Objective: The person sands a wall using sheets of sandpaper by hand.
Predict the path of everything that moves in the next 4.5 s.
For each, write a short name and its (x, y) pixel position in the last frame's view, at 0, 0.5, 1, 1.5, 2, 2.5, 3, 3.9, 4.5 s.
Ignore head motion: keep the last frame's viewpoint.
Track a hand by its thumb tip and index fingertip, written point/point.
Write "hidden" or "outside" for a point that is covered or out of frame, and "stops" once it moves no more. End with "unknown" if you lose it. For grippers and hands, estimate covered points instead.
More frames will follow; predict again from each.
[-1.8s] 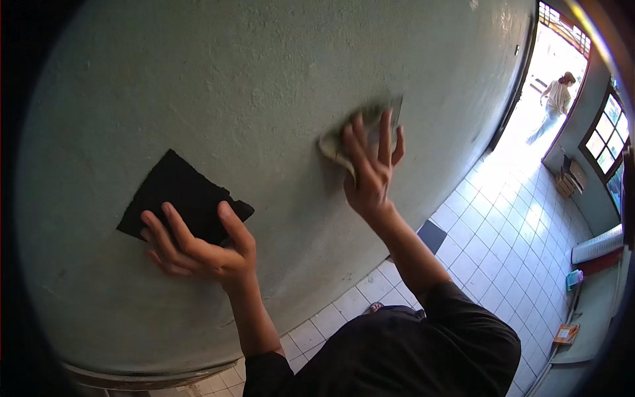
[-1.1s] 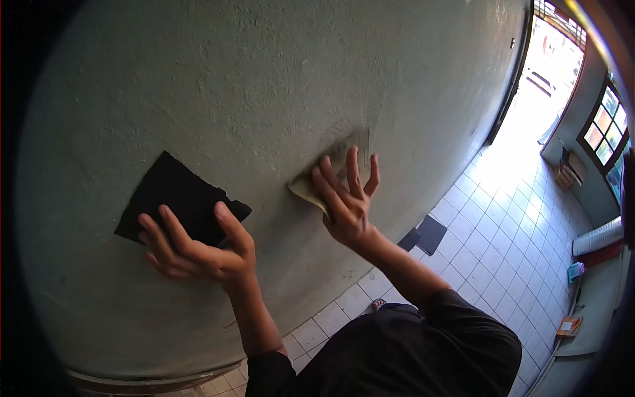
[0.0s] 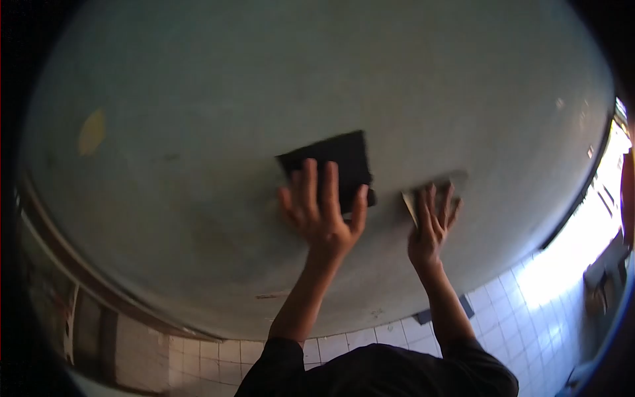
sandpaper sheet with a ragged edge: (330, 174) (310, 190) (312, 211) (312, 215) (313, 224) (357, 286) (369, 291) (435, 241) (440, 202)
creased, worn sandpaper sheet: (434, 198) (451, 191) (446, 188) (475, 155) (466, 147) (449, 239) (412, 279) (473, 239) (491, 220)
left hand: (356, 189)/(323, 165) (343, 200)/(304, 184) (358, 225)/(309, 207) (354, 233)/(309, 210) (337, 261)/(320, 232) (338, 296)/(342, 301) (368, 287)/(367, 290) (428, 247)/(421, 247) (429, 197)/(418, 202)
right hand: (426, 214)/(421, 190) (445, 202)/(438, 182) (437, 199)/(436, 177) (463, 168)/(470, 140) (452, 166)/(456, 142) (468, 236)/(459, 235) (431, 259)/(422, 257) (475, 234)/(472, 227) (501, 216)/(499, 210)

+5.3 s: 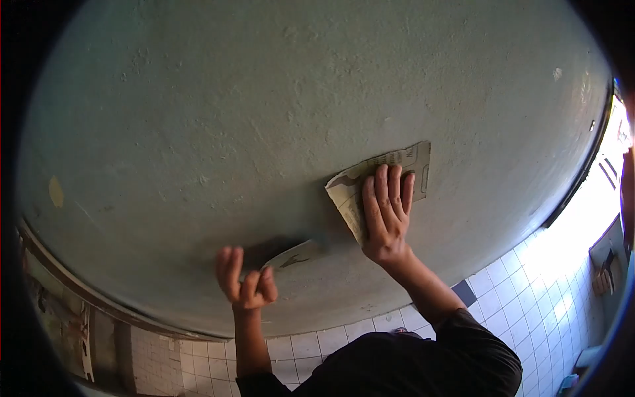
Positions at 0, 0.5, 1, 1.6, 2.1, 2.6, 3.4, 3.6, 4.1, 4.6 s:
sandpaper sheet with a ragged edge: (290, 257) (247, 270) (251, 270) (250, 271) (250, 271) (249, 269) (250, 270) (250, 272) (249, 269) (298, 295)
creased, worn sandpaper sheet: (380, 187) (368, 233) (357, 212) (362, 213) (362, 212) (362, 209) (368, 185) (369, 195) (373, 166) (401, 145)
left hand: (262, 271)/(253, 275) (220, 278)/(218, 279) (222, 279)/(222, 282) (220, 279)/(219, 281) (221, 278)/(221, 280) (220, 277)/(219, 279) (221, 279)/(220, 281) (220, 278)/(219, 280) (219, 279)/(220, 281) (275, 305)/(268, 301)
right hand: (363, 207)/(367, 177) (353, 242)/(355, 225) (334, 228)/(336, 207) (340, 225)/(343, 205) (345, 225)/(342, 208) (342, 222)/(346, 201) (343, 210)/(342, 185) (348, 212)/(347, 187) (349, 190)/(347, 163) (377, 173)/(384, 141)

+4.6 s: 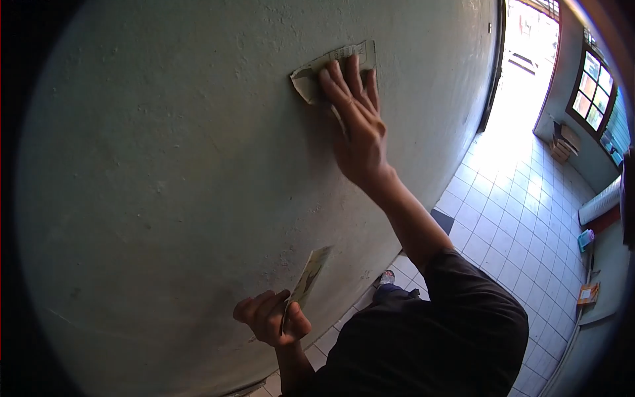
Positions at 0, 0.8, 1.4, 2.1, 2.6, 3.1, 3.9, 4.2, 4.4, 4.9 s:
sandpaper sheet with a ragged edge: (308, 280) (313, 284) (322, 282) (314, 273) (313, 278) (312, 278) (316, 282) stops
creased, worn sandpaper sheet: (337, 79) (325, 162) (325, 88) (292, 200) (311, 195) (337, 177) (283, 198) (314, 174) (287, 176) (265, 178)
left hand: (292, 303)/(284, 305) (294, 299)/(287, 304) (307, 293)/(300, 293) (308, 287)/(300, 297) (306, 289)/(301, 300) (308, 291)/(300, 300) (310, 289)/(302, 302) stops
right hand: (324, 116)/(321, 81) (316, 184)/(307, 164) (312, 120)/(299, 88) (308, 232)/(277, 222) (331, 229)/(301, 221) (351, 215)/(320, 197) (297, 231)/(265, 223) (311, 202)/(290, 196) (294, 209)/(269, 200) (270, 217)/(243, 205)

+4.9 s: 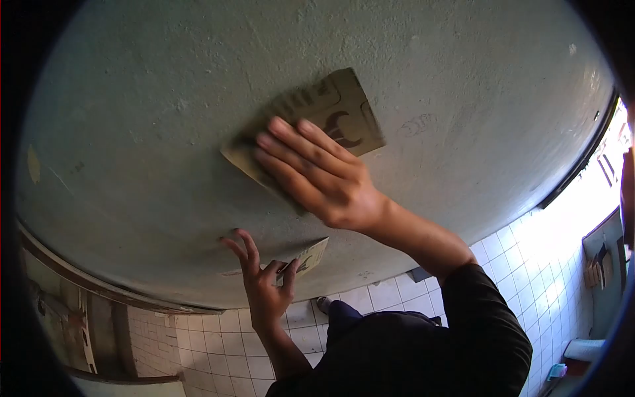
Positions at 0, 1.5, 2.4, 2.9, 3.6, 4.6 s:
sandpaper sheet with a ragged edge: (309, 259) (348, 278) (396, 287) (397, 287) (376, 353) (423, 262)
creased, worn sandpaper sheet: (305, 136) (341, 126) (380, 248) (375, 250) (340, 336) (384, 263)
left hand: (296, 263)/(282, 269) (342, 284)/(331, 286) (387, 278)/(382, 271) (378, 274)/(360, 262) (345, 351)/(343, 331) (383, 279)/(368, 267)
right hand: (291, 176)/(268, 152) (319, 150)/(304, 114) (439, 248)/(398, 246) (409, 273)/(402, 258) (377, 338)/(362, 326) (427, 240)/(418, 232)

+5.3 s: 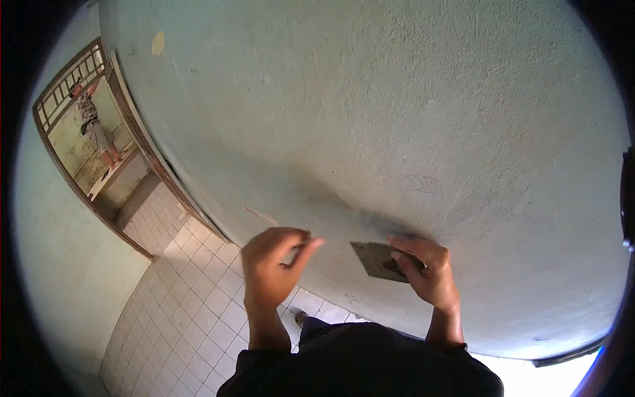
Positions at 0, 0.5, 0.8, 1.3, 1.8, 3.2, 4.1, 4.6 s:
sandpaper sheet with a ragged edge: (385, 262) (386, 270) (389, 275) (409, 257) (439, 238) (448, 232) (449, 223) (449, 224)
creased, worn sandpaper sheet: (301, 244) (337, 180) (338, 176) (333, 173) (361, 209) (358, 200) (355, 192) (361, 192)
left hand: (325, 251)/(312, 247) (340, 201)/(336, 191) (357, 203)/(325, 165) (356, 188)/(319, 163) (383, 224)/(377, 198) (382, 215)/(371, 189) (381, 203)/(367, 175) (386, 203)/(377, 176)
right hand: (399, 256)/(392, 239) (399, 258)/(393, 242) (402, 260)/(396, 244) (425, 254)/(427, 242) (468, 256)/(480, 248) (480, 248)/(495, 242) (479, 243)/(495, 238) (479, 241)/(494, 233)

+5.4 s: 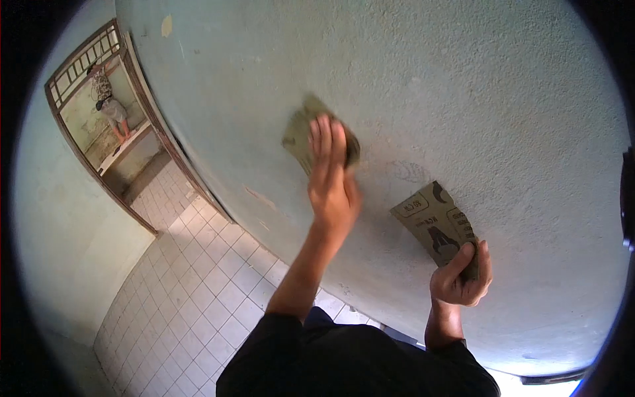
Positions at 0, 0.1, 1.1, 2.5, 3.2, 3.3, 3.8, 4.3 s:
sandpaper sheet with a ragged edge: (438, 227) (437, 229) (438, 230) (445, 229) (450, 225) (455, 230) (468, 237) (461, 235)
creased, worn sandpaper sheet: (319, 137) (334, 181) (343, 178) (323, 184) (303, 112) (322, 150) (324, 157) (309, 157)
left hand: (348, 161)/(334, 128) (355, 197)/(345, 169) (364, 198)/(366, 170) (345, 197)/(349, 174) (338, 131)/(332, 92) (348, 175)/(349, 147) (347, 172)/(343, 148) (331, 169)/(325, 145)
right hand: (466, 249)/(485, 245) (465, 249)/(483, 245) (468, 252)/(484, 248) (476, 249)/(502, 262) (479, 254)/(489, 260) (480, 257)/(491, 264) (495, 265)/(503, 270) (489, 260)/(498, 264)

